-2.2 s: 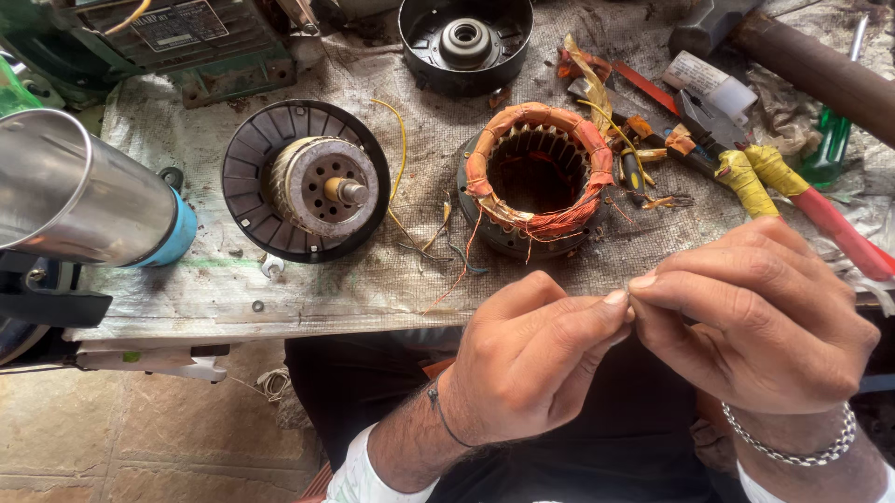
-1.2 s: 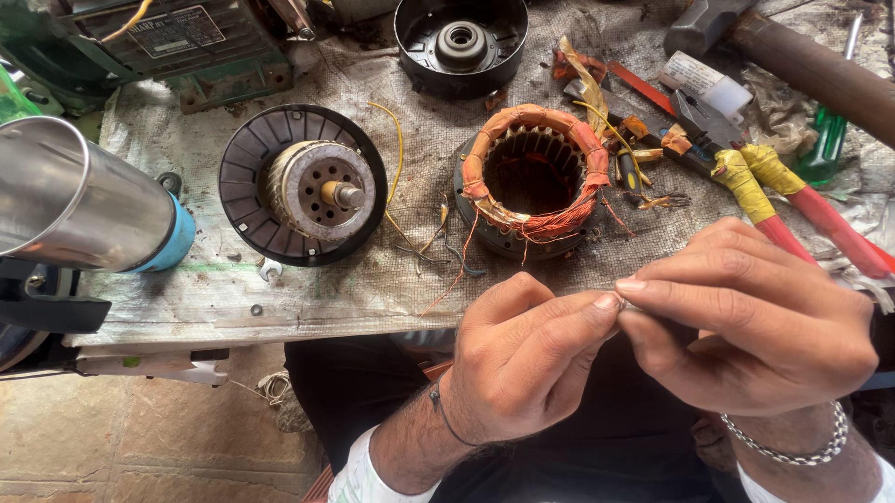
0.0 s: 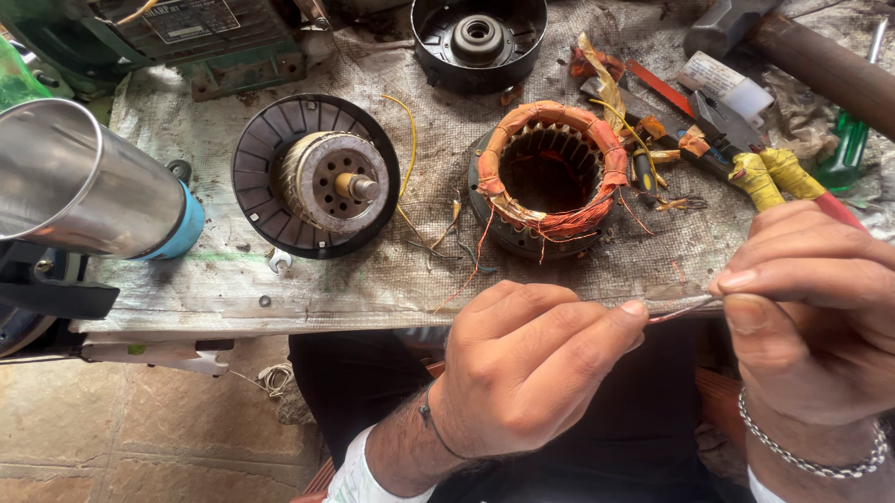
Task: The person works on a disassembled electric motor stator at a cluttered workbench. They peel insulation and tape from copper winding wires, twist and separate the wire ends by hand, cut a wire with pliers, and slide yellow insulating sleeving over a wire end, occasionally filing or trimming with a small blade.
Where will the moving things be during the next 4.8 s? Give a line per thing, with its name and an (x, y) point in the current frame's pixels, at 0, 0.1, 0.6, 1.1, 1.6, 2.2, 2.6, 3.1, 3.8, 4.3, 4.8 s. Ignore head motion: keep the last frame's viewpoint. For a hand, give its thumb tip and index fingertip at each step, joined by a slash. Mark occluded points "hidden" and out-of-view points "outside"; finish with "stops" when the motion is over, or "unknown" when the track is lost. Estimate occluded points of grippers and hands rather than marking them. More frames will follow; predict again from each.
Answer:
yellow lead wire with sleeved end: (645, 147) (645, 147) (645, 147) (645, 147) (644, 148) (670, 139) (682, 147) (647, 183) stops
left hand: (636, 336)/(642, 303) (635, 353)/(637, 314) (282, 308)/(276, 291) (399, 215)/(391, 206) (456, 200)/(450, 209) (470, 203)/(456, 199) (505, 228)/(493, 223) (472, 244)/(452, 239) (473, 271)/(431, 279) (487, 305)/(439, 324) (562, 251)/(539, 223)
right hand: (724, 295)/(743, 284) (735, 302)/(747, 289) (751, 278)/(753, 263) (737, 189)/(744, 180) (672, 208)/(675, 186) (690, 194)/(692, 184) (710, 181)/(711, 171) (628, 269)/(625, 243) (668, 310)/(688, 301) (671, 335)/(713, 325) (647, 336)/(725, 290)

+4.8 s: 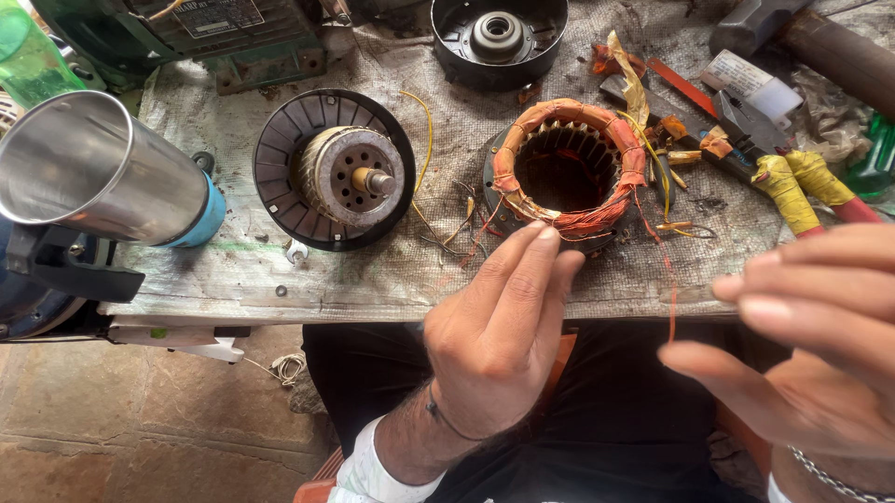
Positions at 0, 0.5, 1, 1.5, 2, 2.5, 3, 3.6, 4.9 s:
left hand: (576, 251)/(553, 223) (577, 280)/(566, 276) (589, 255)/(562, 215) (550, 238)/(538, 225) (546, 251)/(534, 252) (549, 307)/(516, 309) (553, 272)/(535, 263) (542, 287)/(533, 290) (539, 271)/(542, 236)
right hand: (661, 341)/(745, 296) (659, 248)/(660, 238) (660, 259)/(712, 252) (685, 242)/(715, 248) (695, 235)/(714, 242) (690, 239)/(711, 237) (694, 239)/(713, 235) (694, 240)/(712, 236) (669, 240)/(675, 229)

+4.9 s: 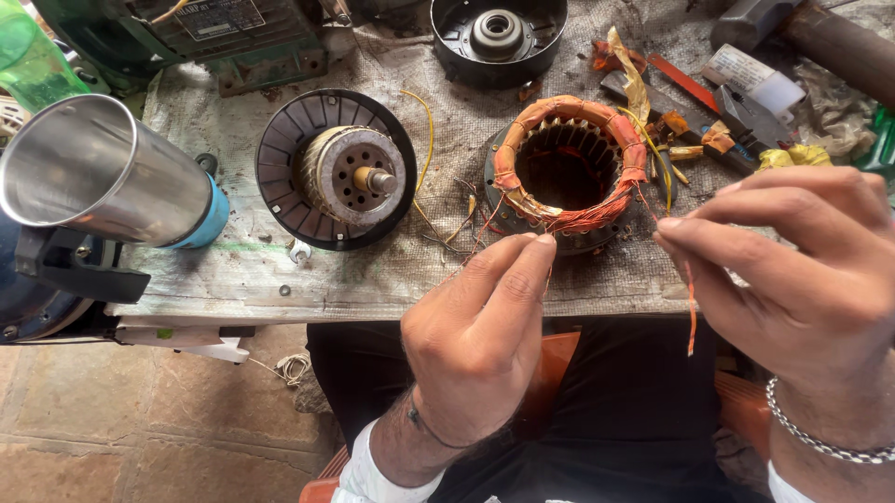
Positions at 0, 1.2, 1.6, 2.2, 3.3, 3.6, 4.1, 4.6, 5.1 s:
yellow lead wire with sleeved end: (666, 176) (701, 189) (668, 211) (684, 202) (630, 168) (643, 163) (707, 157) (738, 173) (766, 193)
left hand: (541, 268)/(544, 233) (650, 303)/(641, 233) (633, 283)/(650, 249) (654, 270)/(660, 238) (622, 261)/(623, 248) (626, 259)/(634, 261) (644, 252)/(664, 255) (642, 259)/(650, 243) (662, 248)/(665, 227)
right hand: (673, 236)/(678, 225) (717, 252)/(731, 221) (700, 266)/(688, 237) (681, 226)/(700, 216) (662, 234)/(663, 222) (684, 229)/(681, 222) (699, 226)/(710, 226) (697, 240)/(702, 234) (702, 232)/(708, 225)

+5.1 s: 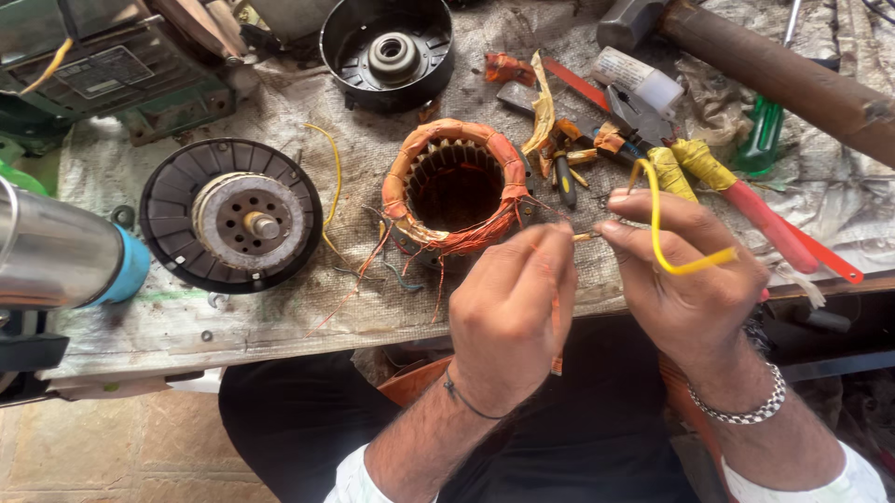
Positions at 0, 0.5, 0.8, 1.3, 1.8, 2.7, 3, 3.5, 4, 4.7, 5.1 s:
yellow lead wire with sleeved end: (653, 189) (588, 193) (561, 192) (526, 193) (526, 201) (521, 202) (535, 204) (539, 160) (575, 182) (559, 199) (557, 203)
left hand: (571, 249)/(565, 230) (570, 257)/(562, 238) (564, 261)/(557, 239) (569, 263)/(559, 254) (573, 265)/(569, 247) (564, 270)/(558, 259) (567, 266)/(566, 251) (547, 258)/(544, 245) (537, 252)/(538, 238) (526, 246)/(532, 230) (551, 269)/(532, 247)
right hand: (612, 228)/(609, 223) (599, 244)/(637, 166) (597, 234)/(635, 174) (597, 245)/(626, 175) (605, 235)/(607, 223) (585, 253)/(581, 237) (592, 247)/(586, 221) (577, 235)/(576, 203) (578, 247)/(594, 226) (576, 256)/(587, 233) (585, 247)/(593, 231)

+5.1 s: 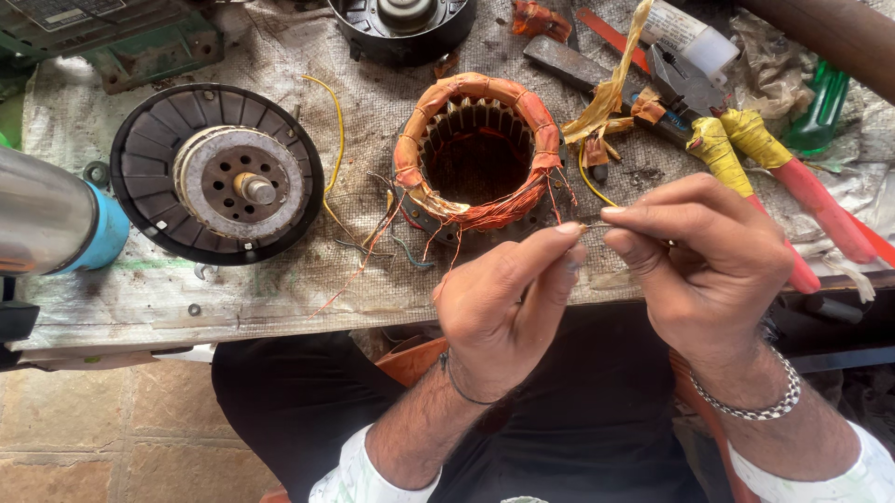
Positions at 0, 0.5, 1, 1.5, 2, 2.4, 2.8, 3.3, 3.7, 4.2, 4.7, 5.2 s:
yellow lead wire with sleeved end: (586, 179) (600, 202) (596, 196) (660, 197) (704, 193) (623, 192) (560, 211) (570, 219) (575, 218) (563, 208) (580, 213) (573, 216)
left hand: (576, 251)/(558, 227) (602, 254)/(602, 230) (583, 248)/(570, 260) (586, 260)/(601, 221) (569, 242)/(599, 224) (564, 237)/(592, 221) (566, 241)/(586, 226) (574, 242)/(579, 250) (571, 246)/(576, 265) (564, 237)/(576, 262) (575, 235)/(584, 219) (563, 232)/(567, 228)
right hand: (610, 228)/(622, 211) (684, 194)/(675, 195) (680, 210)/(673, 200) (606, 250)/(632, 230) (582, 251)/(589, 230) (592, 231)/(609, 214) (570, 221)/(575, 197) (591, 225)/(583, 211) (591, 220)/(578, 209) (591, 210)/(571, 194) (596, 222)/(585, 205) (588, 221)/(577, 207)

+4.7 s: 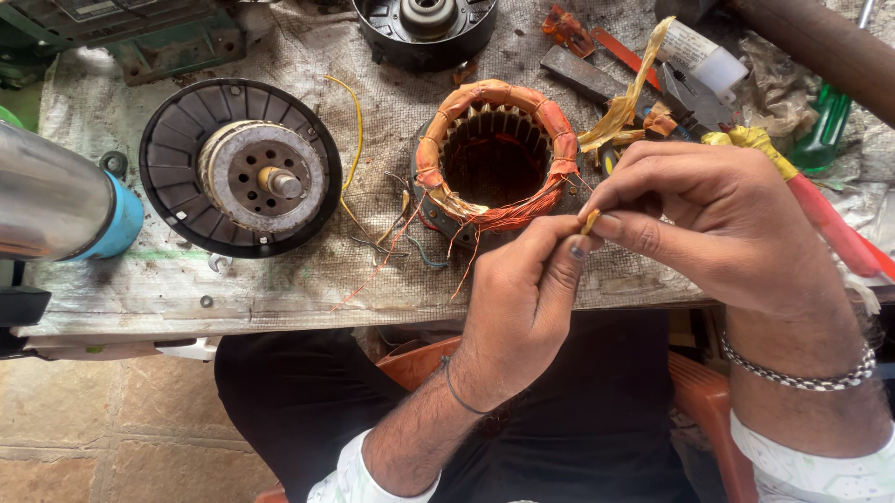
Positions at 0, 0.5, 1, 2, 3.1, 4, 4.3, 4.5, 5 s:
yellow lead wire with sleeved end: (590, 221) (583, 223) (593, 219) (608, 174) (594, 181) (610, 158) (586, 164) (592, 158) (601, 155)
left hand: (585, 241)/(594, 226) (574, 239)/(577, 234) (575, 241)/(597, 228) (593, 249)/(597, 228) (566, 253)/(560, 257) (545, 248)/(548, 246) (544, 255)/(545, 253) (547, 255)/(551, 255) (553, 244)/(556, 226)
right hand: (606, 230)/(595, 213) (598, 229)/(587, 215) (594, 222)/(594, 198) (602, 254)/(598, 209) (589, 246)/(601, 235) (570, 255)/(568, 228) (566, 241)/(572, 217) (568, 238)/(569, 212) (567, 224)/(568, 197)

